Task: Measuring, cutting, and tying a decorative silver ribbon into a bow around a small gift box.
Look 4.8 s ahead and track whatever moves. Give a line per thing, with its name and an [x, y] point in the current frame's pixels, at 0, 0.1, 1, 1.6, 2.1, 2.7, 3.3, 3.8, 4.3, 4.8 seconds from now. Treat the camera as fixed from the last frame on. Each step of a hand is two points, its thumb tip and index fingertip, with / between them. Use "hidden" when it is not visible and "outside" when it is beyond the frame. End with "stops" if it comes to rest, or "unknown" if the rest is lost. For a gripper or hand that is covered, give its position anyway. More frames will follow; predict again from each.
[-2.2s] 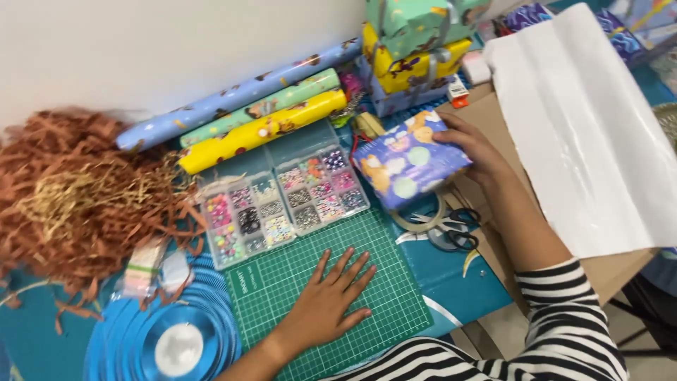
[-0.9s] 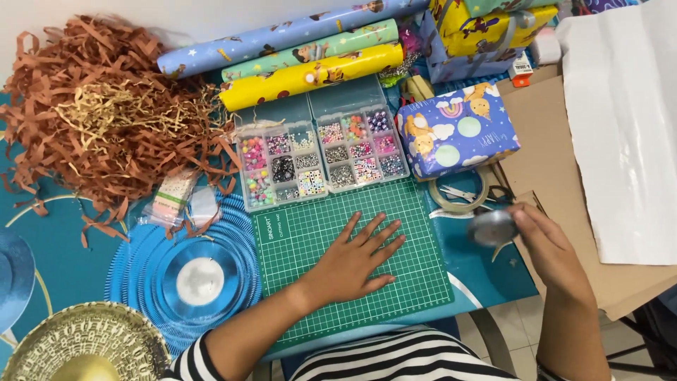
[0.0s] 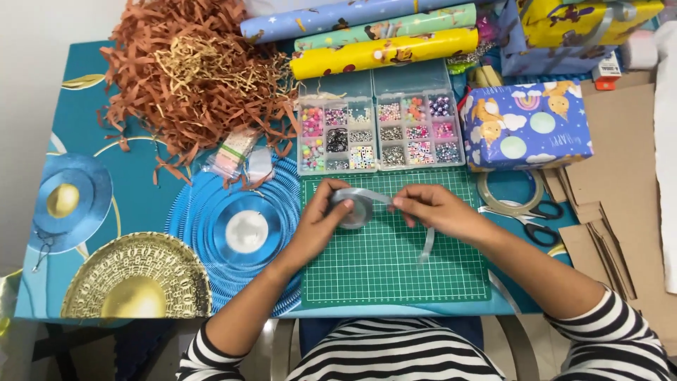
silver ribbon roll: [352, 208] [345, 207] [309, 200] [293, 207] [323, 214] [301, 207] [341, 218] [313, 206] [318, 210] [344, 232]
left hand: [349, 202]/[350, 190] [341, 197]/[344, 187] [322, 200]/[328, 193] [313, 211]/[313, 203] [339, 219]/[342, 211] [319, 205]/[321, 201] [364, 220]/[365, 216] [335, 209]/[338, 199] [327, 191]/[334, 199] [368, 242]/[370, 236]
right hand: [396, 201]/[390, 213] [413, 203]/[411, 222] [428, 227]/[433, 214] [480, 207]/[481, 208] [358, 225]/[353, 200] [432, 208]/[431, 217] [377, 222]/[369, 205] [470, 156]/[463, 160] [434, 194]/[417, 182] [388, 220]/[392, 231]

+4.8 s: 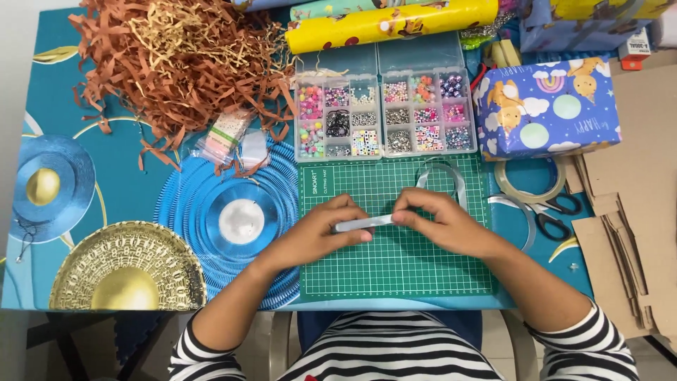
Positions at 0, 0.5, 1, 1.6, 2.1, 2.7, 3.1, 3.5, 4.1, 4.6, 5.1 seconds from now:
silver ribbon roll: [346, 226] [303, 208] [321, 213] [342, 215] [297, 198] [336, 225] [329, 211] [307, 202] [334, 227] [326, 207] [328, 209]
black-handled scissors: [540, 212] [540, 212] [540, 212] [540, 212] [540, 212] [540, 212] [540, 212] [540, 212] [540, 212] [559, 226] [571, 234]
left hand: [371, 238]/[373, 231] [311, 193]/[323, 192] [330, 202]/[336, 206] [358, 216]/[365, 214] [313, 191]/[317, 196] [360, 222]/[362, 224] [340, 197]/[347, 210] [322, 190]/[324, 203] [354, 230]/[354, 235] [344, 203]/[347, 214] [338, 195]/[346, 202]
right hand: [393, 213]/[397, 225] [464, 168]/[465, 183] [422, 181]/[412, 174] [414, 206]/[412, 223] [446, 176]/[454, 188] [376, 224]/[377, 231] [466, 169]/[471, 194] [462, 175]/[468, 170] [364, 229]/[370, 232] [534, 208]/[518, 197] [579, 254]/[583, 215]

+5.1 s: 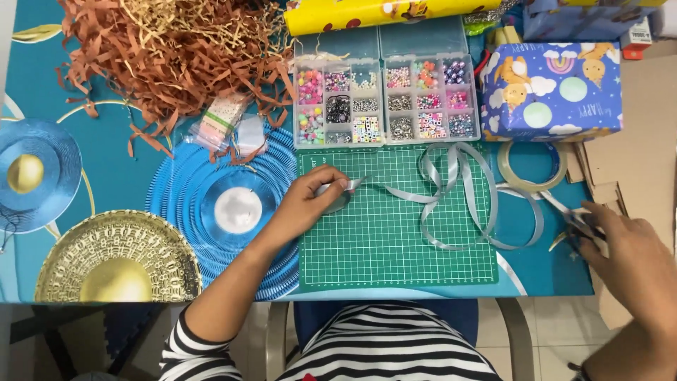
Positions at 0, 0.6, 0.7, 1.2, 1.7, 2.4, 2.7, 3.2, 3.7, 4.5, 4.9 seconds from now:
silver ribbon roll: [333, 197] [340, 195] [346, 197] [351, 207] [355, 214] [352, 212] [340, 201] [365, 211] [553, 183] [623, 153] [623, 153]
black-handled scissors: [577, 222] [422, 265] [401, 260] [389, 236] [384, 235] [384, 233] [563, 217] [575, 212] [578, 210] stops
length of silver ribbon: hidden hidden hidden hidden hidden hidden [458, 192] [458, 192] [458, 192] [415, 189] [392, 186]
left hand: [344, 182]/[352, 189] [350, 182]/[357, 186] [355, 185]/[361, 188] [364, 195]/[368, 194] [370, 205]/[372, 202] [368, 204]/[370, 201] [337, 187]/[343, 189] [374, 210]/[381, 200] [429, 217]/[436, 181] [198, 200]/[222, 174] [321, 213]/[326, 181]
right hand: [581, 243]/[586, 204] [425, 279]/[398, 264] [401, 271]/[379, 263] [390, 251]/[374, 238] [381, 250]/[369, 236] [380, 256]/[373, 234] [554, 228]/[568, 200] [560, 228]/[563, 194] [558, 215]/[572, 193] [496, 242]/[499, 240] [489, 216]/[490, 192]

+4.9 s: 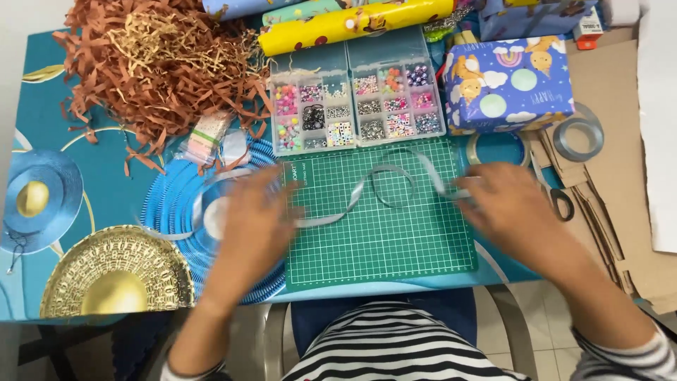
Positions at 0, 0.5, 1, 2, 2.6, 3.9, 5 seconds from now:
length of silver ribbon: [365, 185] [367, 199] [367, 202] [364, 209] [334, 219] [319, 193] [361, 189]
left hand: [298, 214]/[299, 184] [361, 201]/[371, 191] [360, 203]/[359, 208] [288, 235]/[297, 235] [313, 228]/[318, 237] [141, 209]/[114, 196] [339, 236]/[343, 193]
right hand: [458, 206]/[456, 183] [384, 203]/[362, 157] [377, 210]/[379, 226] [580, 178]/[567, 128] [353, 222]/[357, 231] [426, 169]/[409, 161] [391, 240]/[382, 187]

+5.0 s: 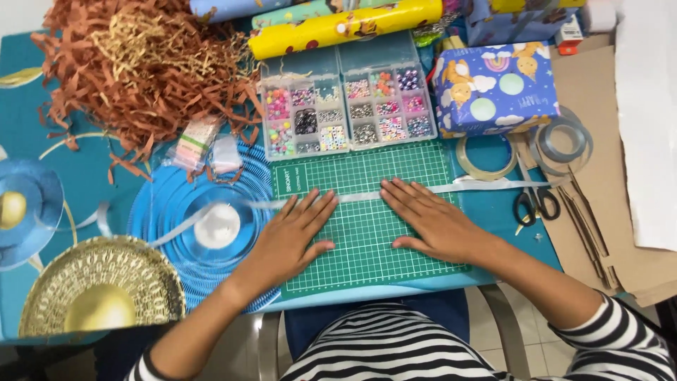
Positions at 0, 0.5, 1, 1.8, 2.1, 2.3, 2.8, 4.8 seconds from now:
purple cartoon-print gift box: [495, 88] [495, 88] [534, 94] [369, 205] [366, 206] [371, 203] stops
length of silver ribbon: [358, 197] [369, 202] [357, 212] [319, 217] [319, 217] [319, 217] [305, 223] [354, 175]
left hand: [337, 246]/[340, 202] [337, 258]/[333, 212] [339, 259]/[335, 220] [320, 248]/[322, 216] [327, 253]/[328, 224] [285, 238]/[287, 211] [256, 238]/[254, 230] [497, 106]/[501, 24]
right hand: [389, 248]/[379, 194] [490, 145]/[496, 98] [522, 173]/[614, 99] [411, 245]/[404, 178] [374, 266]/[359, 243] [434, 218]/[424, 190] [487, 187]/[485, 185] outside/[551, 25]

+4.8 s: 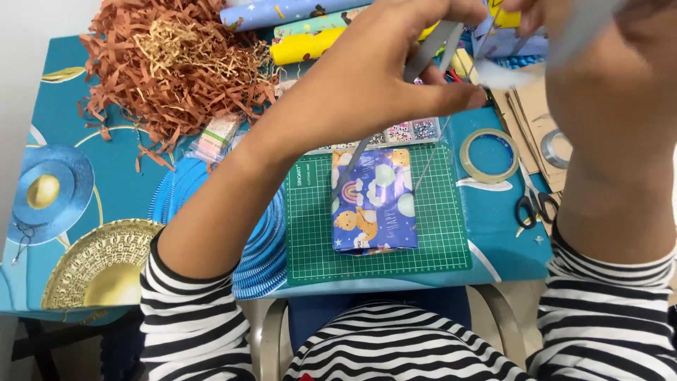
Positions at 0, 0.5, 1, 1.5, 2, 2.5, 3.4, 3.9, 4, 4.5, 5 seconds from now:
length of silver ribbon: [354, 159] [367, 129] [375, 124] [368, 167] [364, 195] [368, 198] [368, 194] [371, 202] [371, 202] [376, 212] [376, 214]
left hand: [480, 98]/[482, 28] [458, 32]/outside outside/[493, 19] [235, 88]/[255, 89] [296, 205]/[279, 221] [345, 210]/[339, 203] [361, 166]/[355, 154] [355, 167]/[342, 168] [354, 168]/[340, 169] [338, 178]/[338, 179] [335, 178]/[336, 182]

